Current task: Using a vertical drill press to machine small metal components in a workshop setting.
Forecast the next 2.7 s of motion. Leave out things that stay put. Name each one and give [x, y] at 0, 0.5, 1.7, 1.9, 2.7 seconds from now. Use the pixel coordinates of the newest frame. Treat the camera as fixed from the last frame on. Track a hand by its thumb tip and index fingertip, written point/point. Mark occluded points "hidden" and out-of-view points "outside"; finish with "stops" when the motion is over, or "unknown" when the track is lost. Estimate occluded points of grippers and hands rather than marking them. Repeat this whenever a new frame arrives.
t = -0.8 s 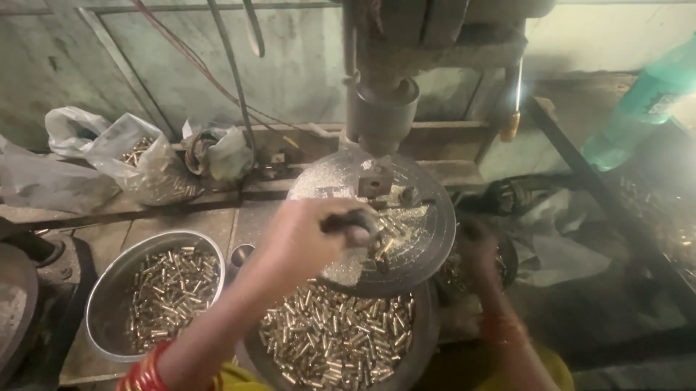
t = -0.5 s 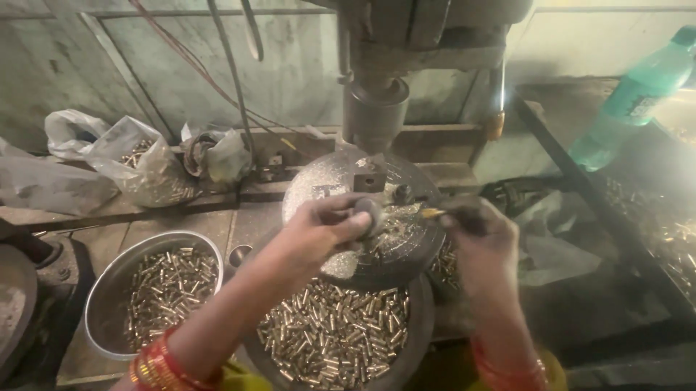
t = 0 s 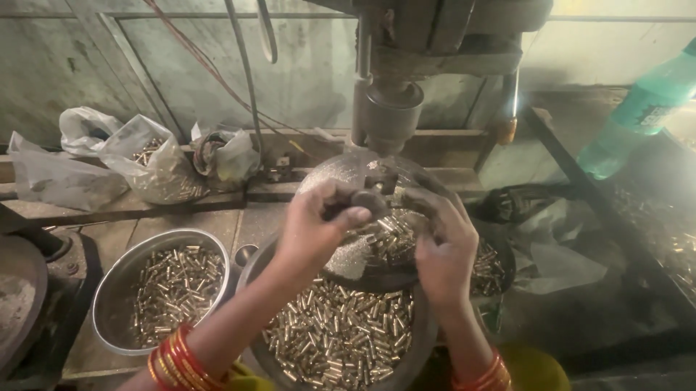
round metal holding jig: [369, 206] [355, 203] [389, 212] [387, 209] [389, 224]
left hand: [366, 216]/[367, 205] [369, 203]/[346, 154] [394, 222]/[398, 194] [391, 219]/[399, 200] [390, 228]/[407, 206]
right hand: [410, 216]/[410, 194] [440, 197]/[452, 182] [453, 232]/[446, 234] [454, 242]/[449, 240] [431, 217]/[429, 205]

